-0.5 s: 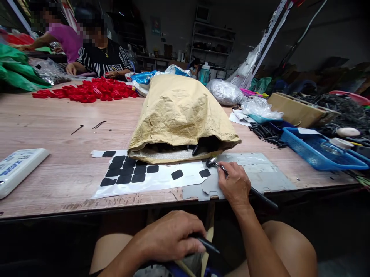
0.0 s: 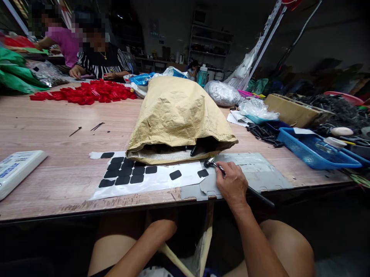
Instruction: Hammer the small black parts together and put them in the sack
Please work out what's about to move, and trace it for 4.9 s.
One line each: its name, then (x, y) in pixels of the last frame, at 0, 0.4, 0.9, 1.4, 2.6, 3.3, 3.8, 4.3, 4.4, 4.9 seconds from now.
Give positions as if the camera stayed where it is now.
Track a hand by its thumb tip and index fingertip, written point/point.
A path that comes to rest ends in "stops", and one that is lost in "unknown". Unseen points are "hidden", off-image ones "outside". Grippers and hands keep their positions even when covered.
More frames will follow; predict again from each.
small hammer with black handle: (224, 172) (225, 172) (224, 172) (224, 171) (213, 177) (225, 170) stops
black pen-shaped plastic part: hidden hidden (194, 152) (191, 178) (192, 176) (192, 178) (216, 251) hidden hidden hidden
left hand: (181, 222)/(184, 211) (205, 169)/(203, 171) (194, 157)/(191, 156) (191, 181)/(188, 176) (188, 181)/(188, 176) (191, 184)/(191, 178) (208, 247)/(209, 248) (185, 225)/(187, 216) (193, 249)/(194, 240) (167, 141)/(171, 131)
right hand: (219, 168)/(217, 164) (219, 168)/(217, 164) (220, 169)/(217, 164) (220, 168)/(217, 163) (213, 178)/(207, 168) (220, 167)/(218, 162) stops

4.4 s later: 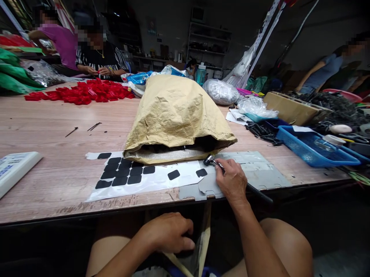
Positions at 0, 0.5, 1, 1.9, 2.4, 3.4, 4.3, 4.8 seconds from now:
small hammer with black handle: (224, 169) (223, 169) (223, 169) (224, 169) (218, 172) (212, 177) (223, 173) (224, 173)
black pen-shaped plastic part: hidden hidden hidden (182, 170) (184, 176) (184, 176) (189, 183) hidden
left hand: (191, 249)/(192, 240) (164, 141)/(168, 131) (170, 149)/(170, 144) (185, 174)/(183, 171) (184, 179)/(187, 175) (185, 180)/(187, 175) (192, 188)/(194, 184) (175, 214)/(178, 202)
right hand: (219, 166)/(216, 160) (218, 166)/(216, 160) (218, 166)/(216, 160) (217, 166)/(216, 161) (215, 173)/(210, 163) (211, 177)/(205, 166) (220, 170)/(217, 164) (220, 169)/(217, 164)

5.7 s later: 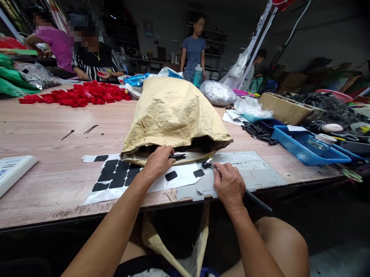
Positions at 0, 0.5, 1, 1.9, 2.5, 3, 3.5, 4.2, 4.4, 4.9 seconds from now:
small hammer with black handle: (220, 173) (220, 172) (197, 179) (216, 170) (218, 171) stops
black pen-shaped plastic part: (176, 156) (183, 174) (179, 175) (184, 176) (184, 175) (194, 227) hidden hidden hidden hidden
black pen-shaped plastic part: hidden hidden hidden hidden hidden hidden hidden hidden (180, 166) (186, 175)
left hand: (174, 159)/(173, 156) (182, 179)/(182, 175) (181, 179)/(182, 176) (181, 179)/(181, 175) (182, 178)/(183, 175) (190, 230)/(189, 234) (183, 232)/(185, 227) (156, 152)/(149, 154) (177, 171)/(173, 171) (182, 179)/(184, 176)
right hand: (217, 170)/(214, 164) (217, 170)/(214, 163) (197, 181)/(190, 171) (213, 168)/(208, 161) (214, 168)/(212, 163) (214, 168)/(211, 163) (214, 168)/(212, 163) (214, 168)/(211, 163) (214, 168)/(212, 163) (217, 169)/(213, 161)

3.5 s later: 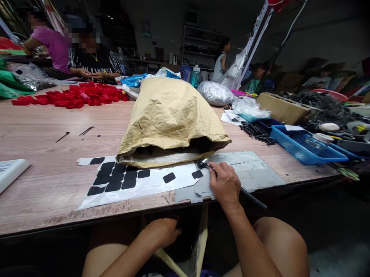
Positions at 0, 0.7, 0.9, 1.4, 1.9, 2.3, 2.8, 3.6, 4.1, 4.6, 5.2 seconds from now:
small hammer with black handle: (217, 173) (218, 173) (217, 173) (218, 172) (203, 181) (203, 180) (226, 169) stops
black pen-shaped plastic part: hidden hidden (178, 167) (184, 177) (181, 177) (182, 176) (182, 177) hidden hidden hidden hidden
left hand: (182, 235)/(184, 229) (154, 153)/(147, 155) (175, 172)/(171, 173) (180, 181)/(182, 177) stops
right hand: (213, 169)/(210, 164) (213, 169)/(210, 164) (213, 169)/(210, 164) (216, 170)/(211, 162) (201, 183)/(193, 173) (202, 182)/(194, 172) (220, 166)/(217, 160) stops

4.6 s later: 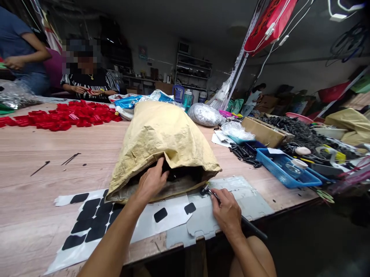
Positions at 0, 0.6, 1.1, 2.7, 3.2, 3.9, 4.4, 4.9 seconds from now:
black pen-shaped plastic part: hidden (168, 182) (174, 212) (173, 212) hidden hidden hidden hidden
left hand: (167, 171)/(166, 163) (165, 186)/(164, 184) (176, 216)/(175, 211) (176, 213)/(176, 211) unknown

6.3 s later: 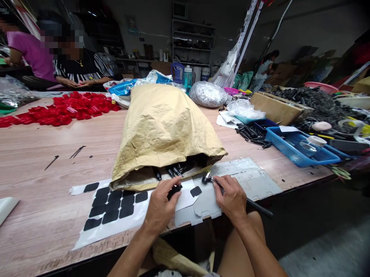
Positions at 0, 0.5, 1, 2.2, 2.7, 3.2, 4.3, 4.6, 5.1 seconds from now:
small hammer with black handle: (221, 188) (221, 187) (199, 206) (219, 188) (220, 189) (219, 189) (219, 189) (219, 189) (199, 203)
black pen-shaped plastic part: (174, 190) (179, 199) (178, 198) (181, 198) (203, 267) hidden hidden hidden hidden
black pen-shaped plastic part: (157, 173) (157, 173) (157, 173) (157, 173) (157, 173) (157, 173) (176, 189) (177, 196) (175, 197)
left hand: (177, 190)/(180, 176) (182, 203)/(181, 198) (184, 202)/(181, 199) (182, 201)/(181, 197) (198, 269)/(201, 262) (168, 261)/(176, 251) (178, 192)/(178, 189) (180, 200)/(179, 195) (180, 200)/(182, 196)
right hand: (217, 183)/(213, 178) (217, 183)/(213, 176) (199, 205)/(190, 191) (214, 184)/(210, 178) (214, 184)/(211, 178) (214, 184)/(211, 178) (215, 184)/(211, 178) (215, 184)/(211, 178) (197, 201)/(189, 191)

